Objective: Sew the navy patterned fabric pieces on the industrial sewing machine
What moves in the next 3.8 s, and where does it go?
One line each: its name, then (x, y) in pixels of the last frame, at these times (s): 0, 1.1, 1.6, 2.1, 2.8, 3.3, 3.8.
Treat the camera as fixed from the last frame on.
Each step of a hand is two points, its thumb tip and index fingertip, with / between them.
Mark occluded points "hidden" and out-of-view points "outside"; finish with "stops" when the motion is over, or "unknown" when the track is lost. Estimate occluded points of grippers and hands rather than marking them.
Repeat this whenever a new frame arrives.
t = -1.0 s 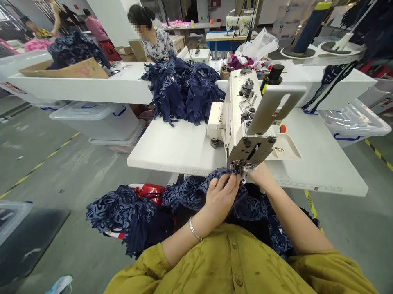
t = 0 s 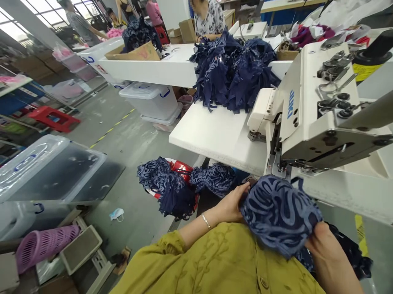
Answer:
navy patterned bra piece: (279, 212) (270, 225) (284, 220) (285, 198) (286, 198) (273, 198) (273, 218)
left hand: (250, 215)/(252, 186) (271, 202)/(258, 203) (294, 203)/(289, 202) (264, 186)/(280, 178) (267, 185)/(279, 175) (279, 197)/(287, 189) (267, 203)/(270, 190)
right hand: (304, 218)/(274, 211) (285, 222)/(283, 224) (303, 189)/(291, 187) (290, 161)/(283, 154) (290, 158)/(286, 152) (271, 195)/(266, 185) (280, 221)/(286, 227)

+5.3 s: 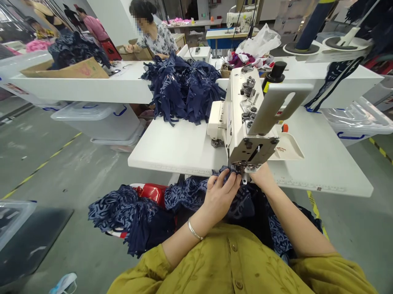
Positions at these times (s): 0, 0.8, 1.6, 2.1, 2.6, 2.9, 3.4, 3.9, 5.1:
navy patterned bra piece: (237, 196) (237, 195) (238, 196) (190, 194) (196, 189) hidden hidden hidden hidden
stack of navy patterned bra pieces: (184, 194) (184, 194) (184, 194) (184, 194) (193, 193) (171, 199) (31, 205) (100, 208) (175, 188)
bundle of navy patterned bra pieces: (307, 219) (307, 219) (307, 219) (307, 219) (307, 219) (307, 219) (307, 219) (307, 219) (311, 239)
left hand: (232, 186)/(240, 176) (234, 186)/(240, 177) (210, 205)/(213, 199) (172, 212)/(172, 197) (178, 205)/(181, 196) (172, 201)/(173, 188) outside (132, 208)/(126, 207) (215, 186)/(213, 182)

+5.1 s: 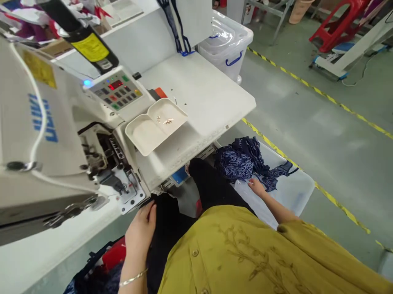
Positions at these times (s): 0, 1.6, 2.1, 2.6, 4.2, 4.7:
bundle of navy patterned bra pieces: (252, 163) (279, 150) (225, 175) (215, 190) stops
navy patterned bra piece: hidden hidden hidden (198, 186) (170, 241) (174, 232)
left hand: (153, 207)/(152, 201) (196, 152)/(197, 134) (180, 182)/(182, 172) (177, 200)/(179, 193) (171, 230)/(171, 222) (163, 219)/(168, 212)
right hand: (247, 181)/(248, 180) (284, 147)/(287, 145) (198, 204)/(191, 191) (183, 217)/(180, 207) unknown

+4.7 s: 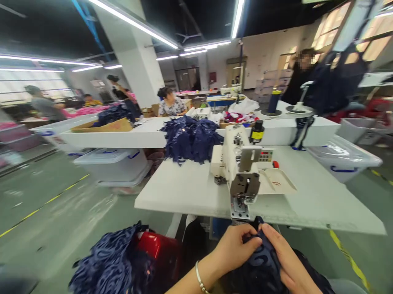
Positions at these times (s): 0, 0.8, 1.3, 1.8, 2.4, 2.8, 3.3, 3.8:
navy patterned bra piece: (261, 263) (255, 241) (256, 240) (257, 239) (254, 247) (242, 264) (254, 267) (254, 264)
left hand: (261, 242)/(261, 242) (235, 226)/(244, 214) (238, 228)/(245, 214) (240, 227)/(245, 213) (248, 228)/(246, 214) (231, 233)/(236, 235) (249, 260)/(247, 240) (248, 257)/(243, 249)
right hand: (264, 229)/(261, 231) (246, 196)/(241, 195) (245, 195)/(240, 188) (244, 195)/(239, 188) (250, 205)/(250, 206) (255, 254)/(256, 252) (245, 256)/(252, 261) (254, 242)/(259, 246)

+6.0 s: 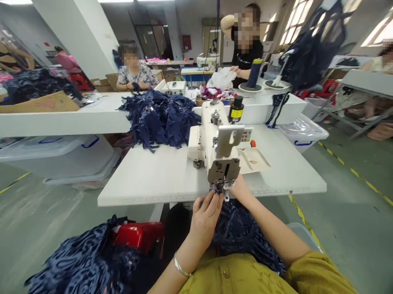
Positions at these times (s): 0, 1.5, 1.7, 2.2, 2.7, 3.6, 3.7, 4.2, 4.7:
navy patterned bra piece: (227, 212) hidden (169, 224) (177, 230) (174, 233) stops
navy patterned bra piece: hidden (240, 228) (235, 229) (263, 221) (234, 243) (234, 242) (238, 239) (231, 222) (233, 218)

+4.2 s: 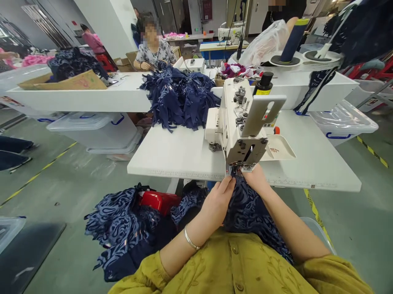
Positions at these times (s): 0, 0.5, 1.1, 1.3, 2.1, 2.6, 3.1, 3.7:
navy patterned bra piece: (243, 203) (246, 199) (246, 203) (246, 205) (249, 220) (244, 216) (242, 203) (242, 201)
left hand: (225, 193)/(235, 179) (231, 190)/(238, 177) (234, 189)/(238, 178) (239, 190)/(237, 178) (236, 209)/(238, 194) (243, 194)/(233, 206) (234, 191)/(242, 182) (231, 189)/(239, 178)
right hand: (239, 163)/(233, 161) (237, 161)/(234, 160) (240, 162)/(238, 158) (246, 173)/(241, 174) (254, 204)/(261, 214) (254, 191)/(257, 199) (241, 165)/(238, 164) (241, 160)/(237, 154)

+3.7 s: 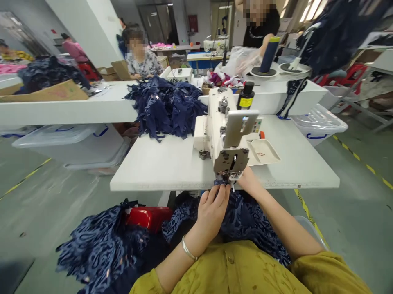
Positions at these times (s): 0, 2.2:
navy patterned bra piece: (233, 211) (175, 249)
left hand: (222, 199)/(229, 187) (170, 266)/(170, 264)

